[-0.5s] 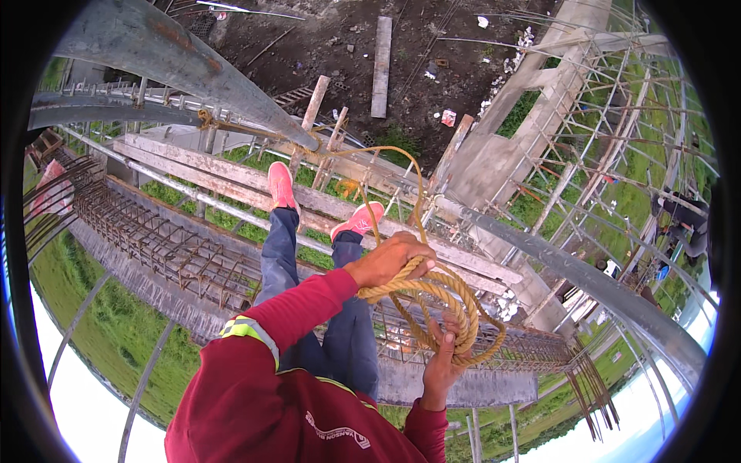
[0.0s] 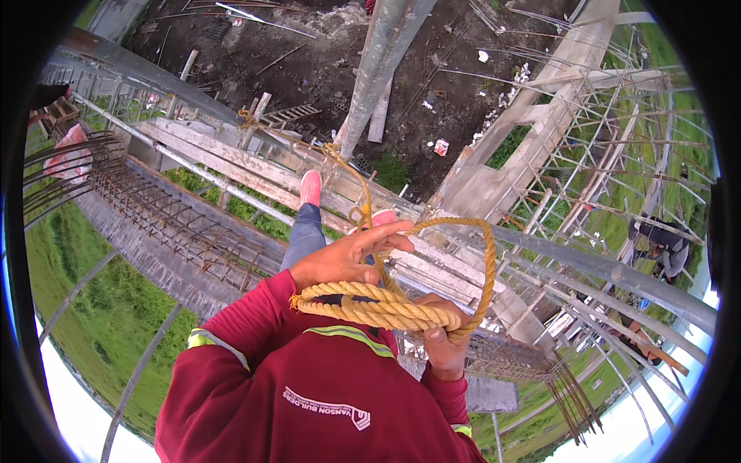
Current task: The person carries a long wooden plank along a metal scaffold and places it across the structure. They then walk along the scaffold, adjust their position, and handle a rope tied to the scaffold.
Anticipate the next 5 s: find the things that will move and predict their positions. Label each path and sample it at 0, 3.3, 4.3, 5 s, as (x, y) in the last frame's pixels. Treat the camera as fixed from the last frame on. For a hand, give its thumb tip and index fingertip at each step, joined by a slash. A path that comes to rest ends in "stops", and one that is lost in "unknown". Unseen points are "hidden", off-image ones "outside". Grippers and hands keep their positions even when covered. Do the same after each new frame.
coiled yellow rope: (388, 303) outside (322, 147) (322, 147)

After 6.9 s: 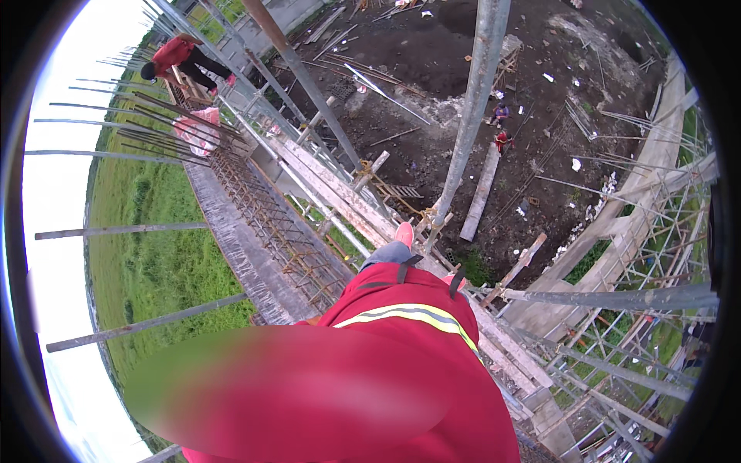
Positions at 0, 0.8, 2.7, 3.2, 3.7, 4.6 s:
left hand: (342, 332)/(352, 324) (355, 332)/(369, 324) (127, 176)/(127, 181) (118, 194)/(113, 201) (174, 176)/(178, 188) (338, 190)/(335, 189)
right hand: (442, 366)/(446, 353) (470, 361)/(472, 354) unknown

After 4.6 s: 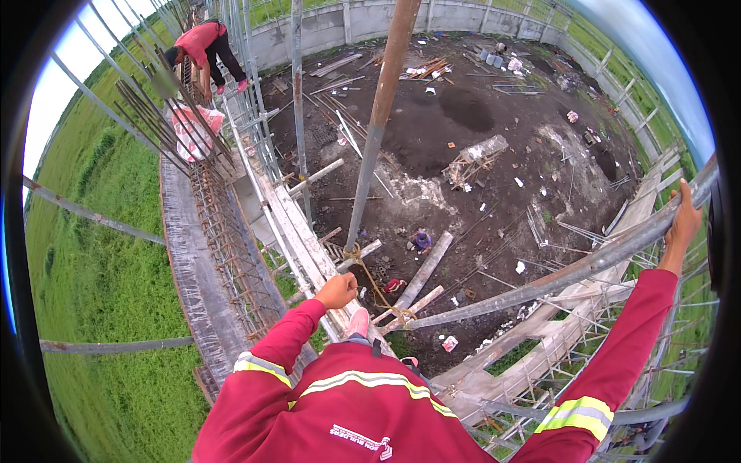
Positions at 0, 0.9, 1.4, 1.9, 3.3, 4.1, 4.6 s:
left hand: (355, 293)/(351, 289) (315, 381)/(312, 382) (310, 364)/(308, 364) (315, 276)/(314, 275) outside unknown

